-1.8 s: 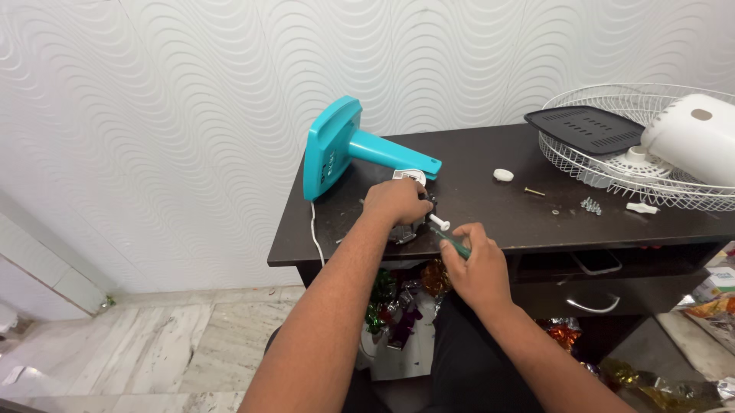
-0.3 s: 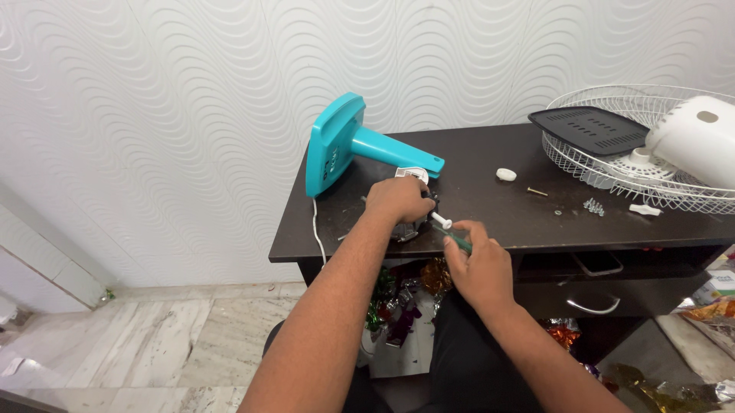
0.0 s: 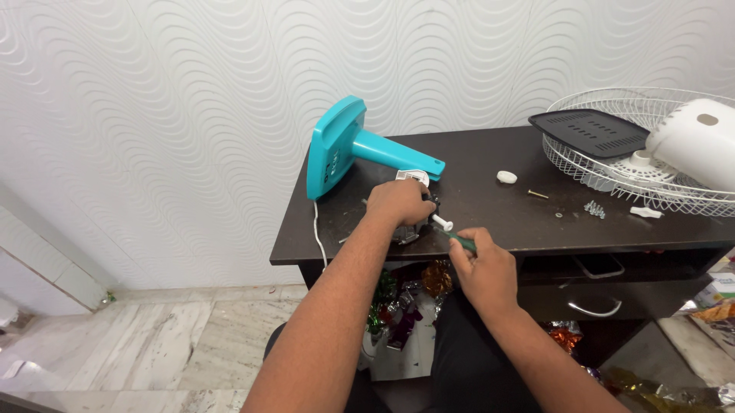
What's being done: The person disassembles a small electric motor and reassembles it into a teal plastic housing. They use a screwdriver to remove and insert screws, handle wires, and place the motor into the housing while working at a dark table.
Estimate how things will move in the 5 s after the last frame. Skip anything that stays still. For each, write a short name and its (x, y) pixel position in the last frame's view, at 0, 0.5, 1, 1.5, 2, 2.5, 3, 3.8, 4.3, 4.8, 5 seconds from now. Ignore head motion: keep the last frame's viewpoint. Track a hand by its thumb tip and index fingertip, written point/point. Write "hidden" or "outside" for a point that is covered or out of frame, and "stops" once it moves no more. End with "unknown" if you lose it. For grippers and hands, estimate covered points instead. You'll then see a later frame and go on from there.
green screwdriver: (458, 239) (456, 242) (455, 241) (455, 232) (454, 223) (458, 222) (463, 225) (452, 223) (450, 226) (449, 226) (466, 232)
left hand: (430, 210)/(426, 197) (436, 206)/(428, 194) (436, 203)/(427, 190) (431, 198)/(423, 189) (427, 196)/(418, 187) (425, 196)/(417, 188) (426, 195)/(418, 188) (417, 190)/(416, 185) stops
right hand: (455, 241)/(463, 238) (453, 246)/(463, 245) (457, 249)/(467, 242) (456, 242)/(465, 229) (449, 228)/(463, 222) (449, 222)/(468, 218) (452, 215)/(466, 230) (453, 229)/(466, 224) (450, 232)/(461, 219) (456, 224)/(460, 235) (475, 223)/(471, 221)

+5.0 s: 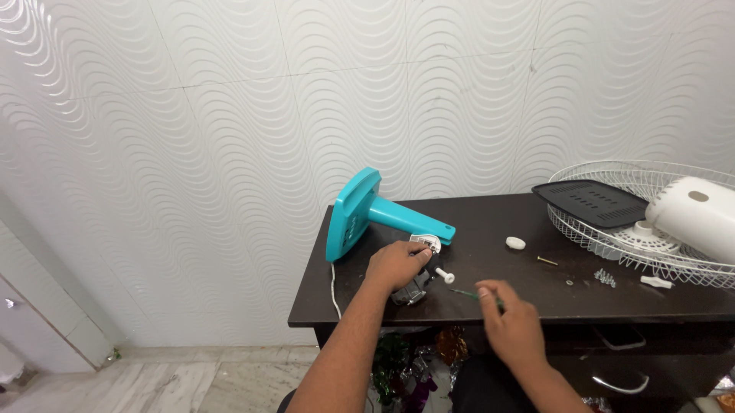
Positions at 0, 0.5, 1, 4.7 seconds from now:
green screwdriver: (475, 296) (507, 274) (511, 268) hidden
right hand: (484, 288)/(480, 286) (497, 278)/(501, 267) (497, 274)/(497, 273) outside

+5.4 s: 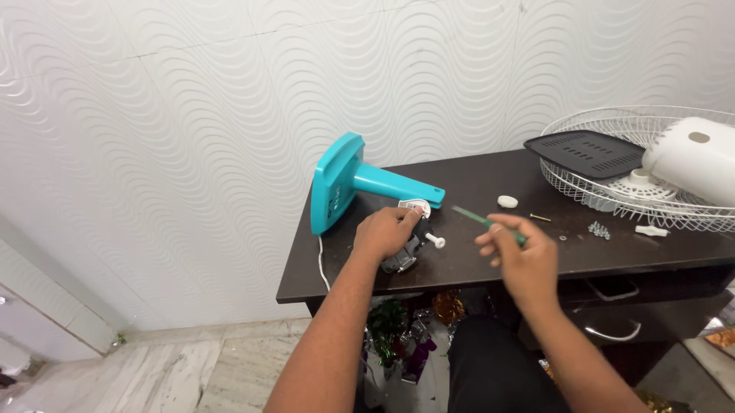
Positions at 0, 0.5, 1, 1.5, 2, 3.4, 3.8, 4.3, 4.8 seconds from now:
green screwdriver: (491, 225) (458, 231) (456, 234) (454, 232) (457, 230) (453, 260) (454, 256) (463, 257) (503, 233)
right hand: (497, 225)/(489, 216) (456, 236)/(454, 223) (450, 240)/(448, 223) (451, 242)/(447, 225) (447, 233)/(450, 222) (447, 264)/(449, 253) (456, 249)/(457, 263) (449, 253)/(459, 264) (497, 235)/(500, 233)

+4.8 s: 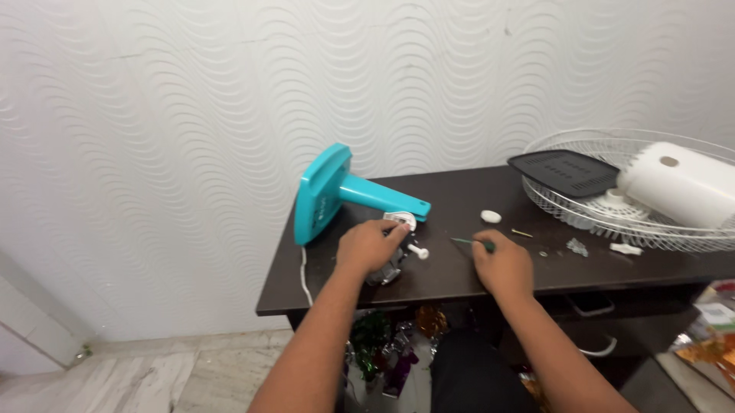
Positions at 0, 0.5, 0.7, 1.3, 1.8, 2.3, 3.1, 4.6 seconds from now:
small electric fan motor: (386, 263) (383, 258) (381, 260) (386, 261) (389, 265) (391, 270) (382, 256) (333, 288)
green screwdriver: (480, 243) (467, 244) (463, 243) (472, 243) (467, 244) (470, 245) (473, 244) (471, 229)
left hand: (407, 228)/(396, 229) (406, 227)/(391, 222) (408, 224)/(389, 224) (401, 228)/(392, 226) (409, 257)/(401, 237) (377, 267)/(409, 266) (358, 246)/(356, 240) (309, 287)/(307, 275)
right hand: (474, 245)/(477, 243) (464, 249)/(472, 245) (463, 248)/(471, 245) (473, 251)/(479, 240) (466, 251)/(471, 244) (468, 250)/(472, 245) (470, 245)/(478, 245) (572, 239)/(571, 231)

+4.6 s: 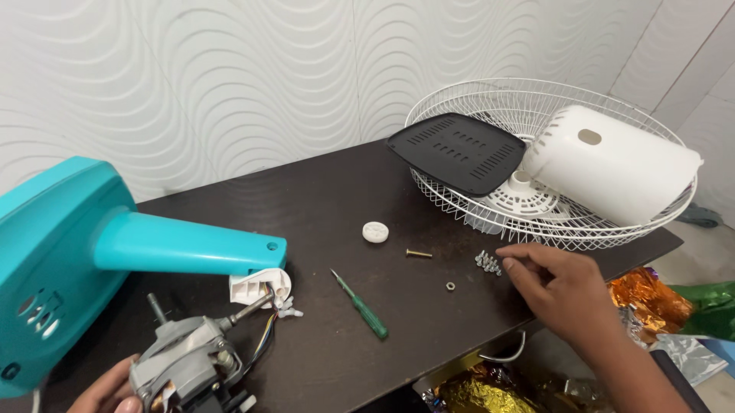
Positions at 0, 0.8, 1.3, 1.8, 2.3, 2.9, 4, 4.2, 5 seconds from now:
small electric fan motor: (187, 367) (208, 374) (212, 374) (213, 378) (214, 378) (215, 378) (167, 409) outside (184, 409)
small silver screw: hidden hidden hidden hidden hidden (500, 265) (194, 412) outside (209, 394)
left hand: (137, 386)/(137, 359) (152, 395)/(151, 364) (152, 398)/(146, 370) (151, 401)/(147, 368) (152, 400)/(149, 368) (152, 400)/(151, 368) outside/(114, 367) outside/(138, 370) outside/(151, 361)
right hand: (509, 265)/(505, 250) (508, 270)/(507, 261) (508, 271)/(507, 263) (504, 271)/(504, 266) (504, 271)/(506, 269) (503, 268)/(509, 268) outside/(212, 406) outside (219, 407)/(223, 386)

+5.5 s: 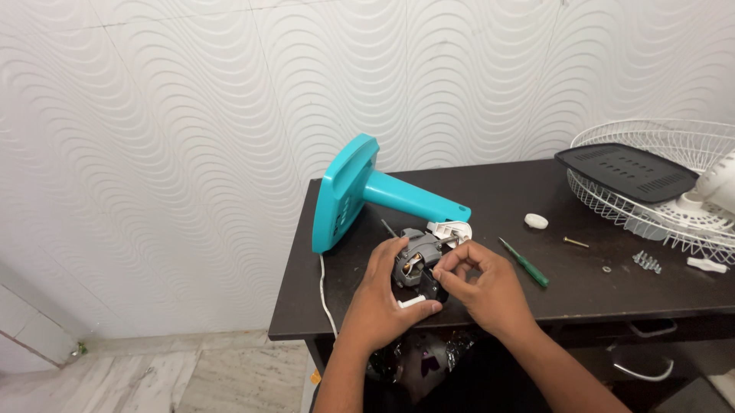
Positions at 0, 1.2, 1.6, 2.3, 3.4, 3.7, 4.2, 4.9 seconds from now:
small electric fan motor: (420, 265) (415, 264) (409, 260) (406, 259) (408, 252) (406, 253) (407, 258) (411, 264)
green screwdriver: (525, 263) (525, 263) (525, 263) (525, 263) (525, 263) (513, 255) (454, 290) (459, 297)
left hand: (439, 311)/(402, 239) (435, 305)/(396, 239) (435, 297)/(390, 237) (432, 298)/(382, 241) (433, 291)/(385, 231) (427, 293)/(387, 229) (426, 296)/(387, 235) (428, 306)/(395, 235)
right hand: (438, 275)/(446, 275) (431, 266)/(434, 266) (428, 260)/(431, 256) (418, 258)/(425, 256) (508, 244)/(520, 239) (516, 263)/(527, 260) (461, 296)/(465, 281) (459, 303)/(465, 292)

